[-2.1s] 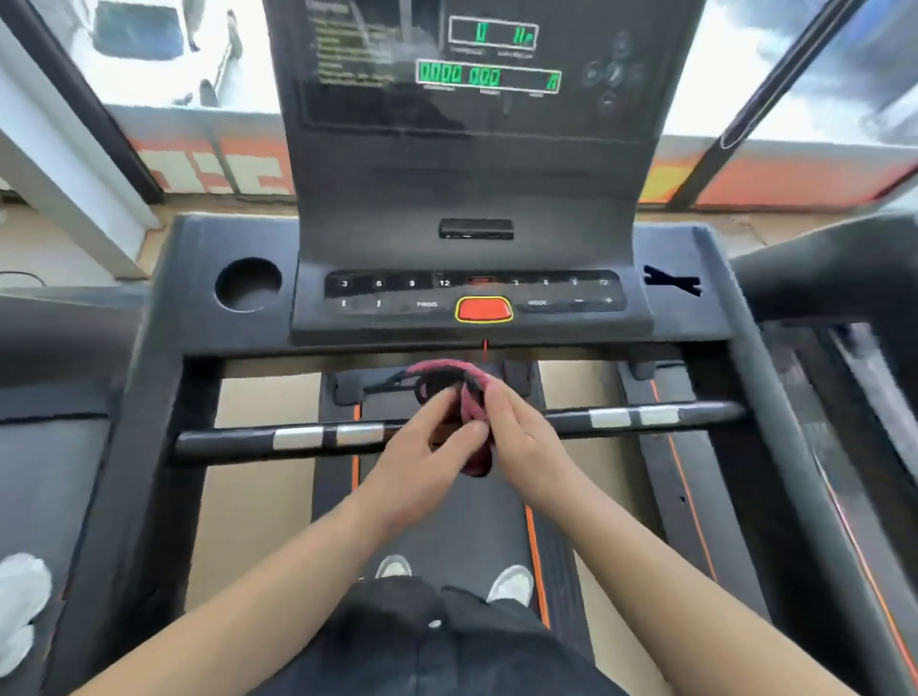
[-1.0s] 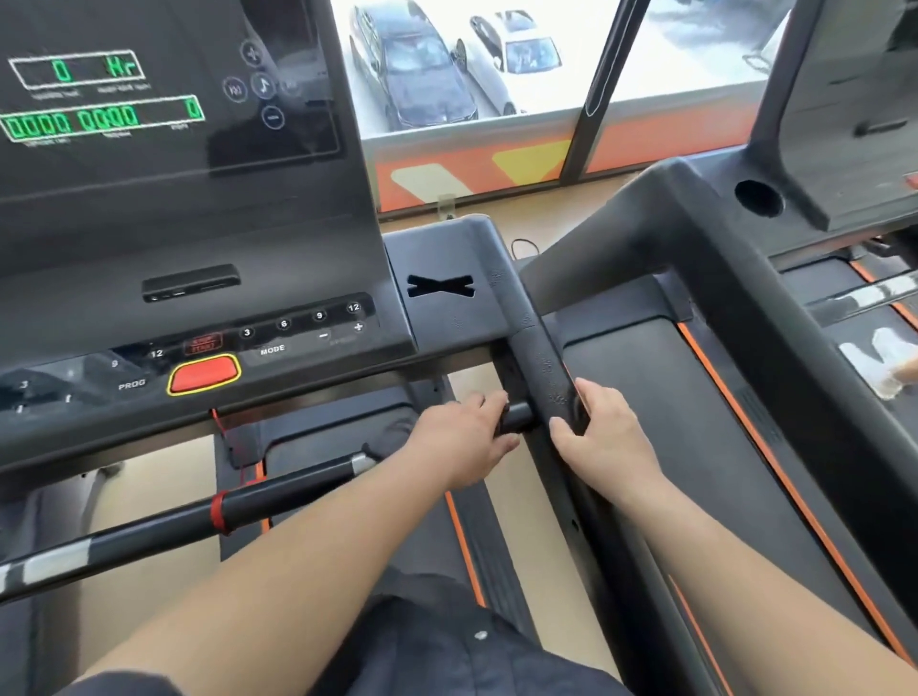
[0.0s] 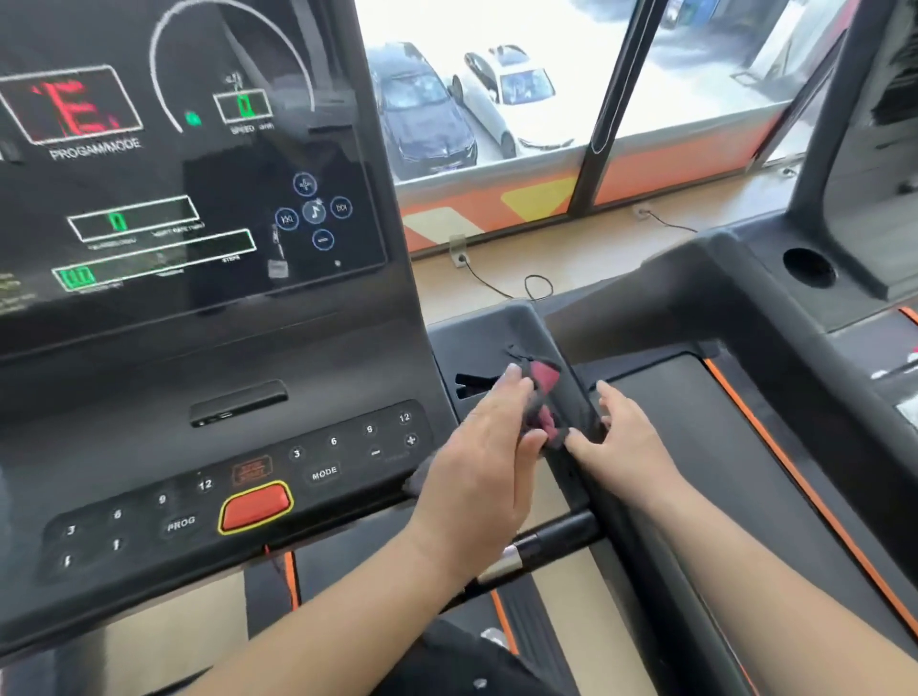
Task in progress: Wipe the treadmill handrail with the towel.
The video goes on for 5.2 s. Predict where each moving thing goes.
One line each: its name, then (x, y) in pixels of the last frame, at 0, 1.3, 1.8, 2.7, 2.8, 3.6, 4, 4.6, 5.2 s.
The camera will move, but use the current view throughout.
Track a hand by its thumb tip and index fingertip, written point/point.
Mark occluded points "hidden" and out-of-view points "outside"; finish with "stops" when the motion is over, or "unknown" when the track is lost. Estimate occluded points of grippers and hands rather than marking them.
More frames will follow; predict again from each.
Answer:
dark gray and pink towel: (525, 405) (488, 367) (497, 348) (496, 374) (483, 356) (493, 385) (486, 364) (494, 349) (521, 360)
left hand: (530, 424)/(525, 380) (528, 387)/(504, 341) (529, 362)/(514, 319) (526, 401)/(498, 349) (520, 367)/(492, 322) (538, 424)/(511, 371) (532, 387)/(491, 345) (551, 379)/(515, 327) (556, 399)/(541, 352)
right hand: (565, 434)/(600, 383) (552, 413)/(574, 403) (560, 424)/(577, 380) (561, 423)/(580, 375) (561, 423)/(578, 370) (562, 425)/(570, 367) (564, 422)/(570, 365) (564, 420)/(570, 363) (616, 453)/(626, 423)

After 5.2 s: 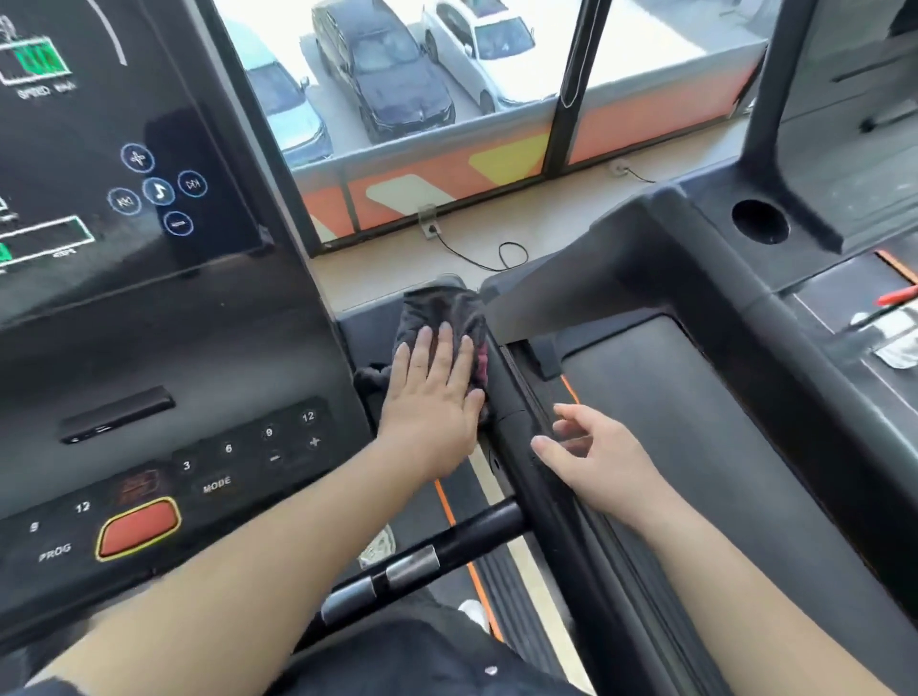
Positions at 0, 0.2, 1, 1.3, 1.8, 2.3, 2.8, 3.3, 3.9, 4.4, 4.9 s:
dark gray and pink towel: (438, 344) (452, 338) (529, 440) (551, 457) (543, 472) (544, 447) (516, 403) (496, 394) (414, 392) (434, 394) (505, 395)
left hand: (476, 385)/(460, 333) (482, 376)/(482, 327) (554, 468)/(568, 444) (560, 527)/(580, 488) (538, 475)/(564, 452) (553, 441)/(537, 435) (530, 426)/(530, 389) (500, 451)/(515, 399) (431, 446)/(429, 389) (412, 461)/(422, 412) (517, 417)/(533, 386)
right hand: (535, 441)/(552, 406) (546, 480)/(567, 440) (576, 618)/(612, 542) (557, 621)/(609, 563) (562, 602)/(609, 571) (562, 600)/(607, 565) (561, 598)/(609, 564) (559, 596)/(608, 568) (509, 467)/(543, 449) (509, 467)/(547, 446) (524, 495)/(566, 444)

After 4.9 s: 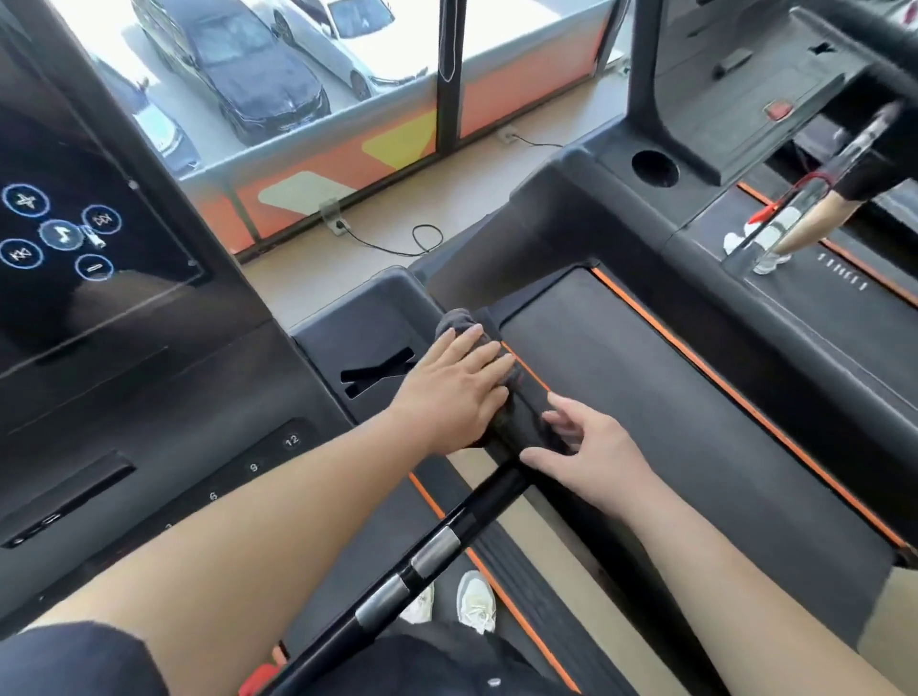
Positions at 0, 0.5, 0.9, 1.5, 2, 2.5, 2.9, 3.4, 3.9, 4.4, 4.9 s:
dark gray and pink towel: (480, 370) (513, 401) (567, 455) (660, 570) (697, 594) (750, 670) (745, 666) (756, 667) outside outside outside
left hand: (499, 387)/(503, 356) (558, 432)/(535, 427) (613, 511)/(601, 485) (679, 565)/(656, 538) (749, 662)/(725, 614) (769, 674)/(742, 634) (778, 667)/(737, 632) outside/(778, 685) outside/(792, 694) outside/(780, 669) outside
right hand: (523, 455)/(546, 400) (632, 599)/(668, 530) (682, 664)/(717, 580) outside/(788, 680) outside outside outside outside outside outside outside

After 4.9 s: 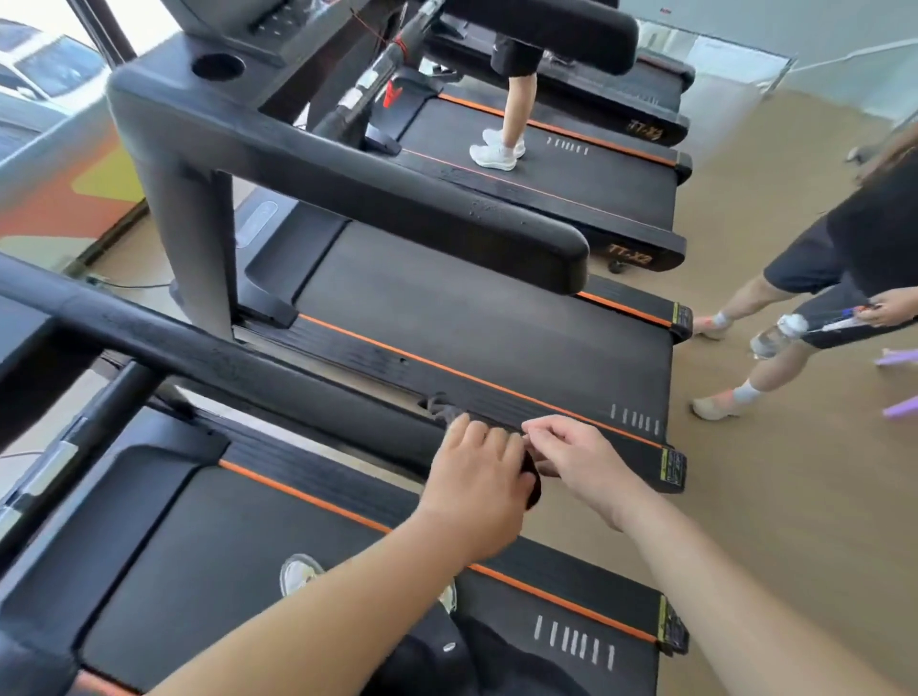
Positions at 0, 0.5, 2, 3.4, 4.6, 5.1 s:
dark gray and pink towel: (473, 438) (468, 445) (351, 433) outside (165, 322) (381, 420)
left hand: (520, 474)/(502, 468) (505, 465)/(487, 468) (256, 406)/(274, 384) outside (131, 361)/(172, 334) (417, 429)/(398, 409)
right hand: (530, 431)/(519, 440) (540, 421)/(525, 447) (350, 402)/(384, 407) outside (176, 386)/(212, 338) (472, 416)/(470, 389)

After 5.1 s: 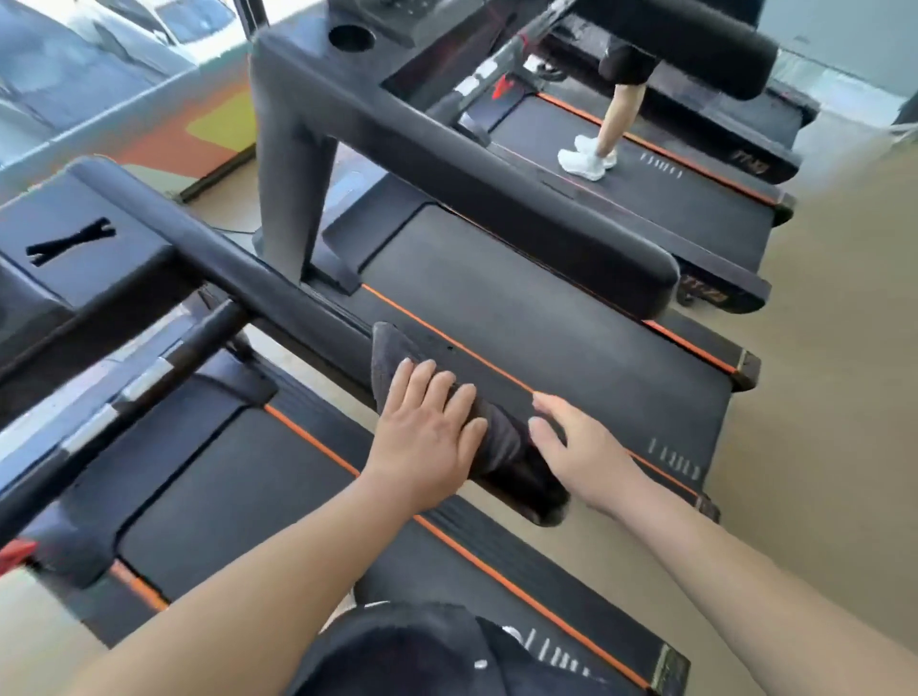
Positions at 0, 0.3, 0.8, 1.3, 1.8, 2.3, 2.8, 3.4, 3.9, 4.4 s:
dark gray and pink towel: (442, 405) (543, 481) (506, 442) (535, 455) (880, 443) (837, 297) (694, 237) (581, 214) (583, 207) (607, 220)
left hand: (477, 421)/(459, 397) (564, 534)/(560, 479) (554, 477)/(532, 466) (576, 488)/(551, 500) (907, 408)/(897, 428) (811, 274)/(799, 220) (650, 226)/(647, 214) (597, 208)/(549, 219) (601, 213)/(565, 204) (625, 217)/(589, 240)
right hand: (532, 421)/(533, 395) (615, 486)/(603, 471) (583, 438)/(574, 461) (642, 430)/(627, 447) (891, 408)/(842, 433) (835, 253)/(854, 271) (694, 207)/(702, 219) (595, 171)/(583, 181) (559, 164)/(538, 168) (580, 193)/(539, 185)

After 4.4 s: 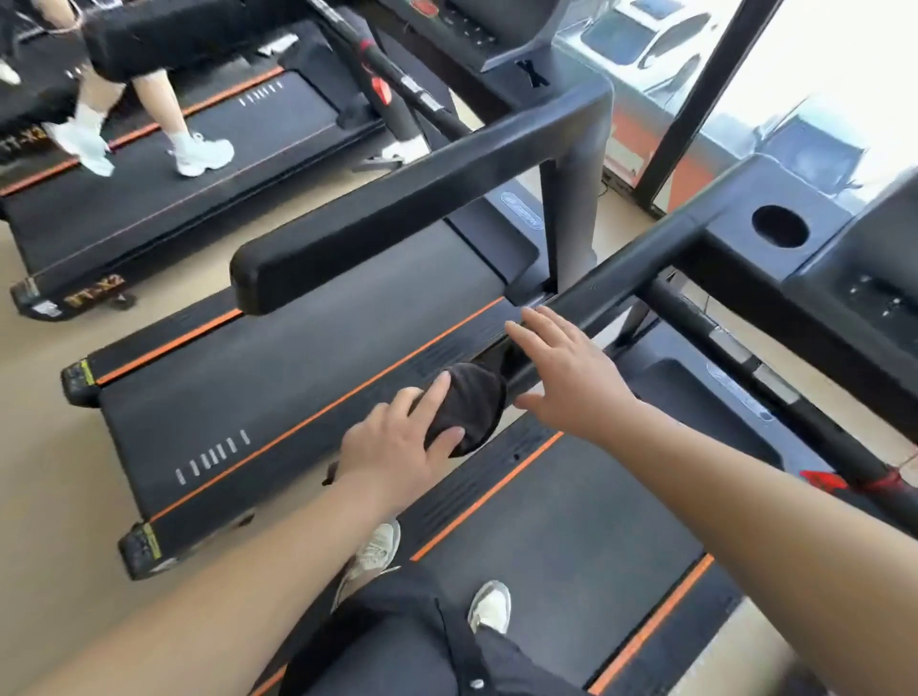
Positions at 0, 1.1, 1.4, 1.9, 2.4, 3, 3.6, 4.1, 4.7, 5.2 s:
dark gray and pink towel: (462, 409) (460, 397) (474, 382) (485, 376) (474, 389) (467, 393) (463, 393) (459, 395) (455, 392) (491, 367)
left hand: (455, 425)/(441, 374) (478, 409)/(467, 357) (477, 412)/(470, 361) (494, 372)/(479, 335) (495, 360)/(472, 325) (489, 382)/(471, 339) (482, 401)/(478, 353) (506, 385)/(491, 331) (473, 378)/(459, 343) (551, 346)/(527, 311)
right hand: (516, 402)/(513, 322) (513, 397)/(502, 334) (513, 400)/(504, 334) (510, 393)/(502, 329) (513, 391)/(505, 329) (514, 392)/(504, 329) (514, 390)/(506, 329) (517, 381)/(504, 330) (509, 390)/(503, 325) (620, 316)/(621, 260)

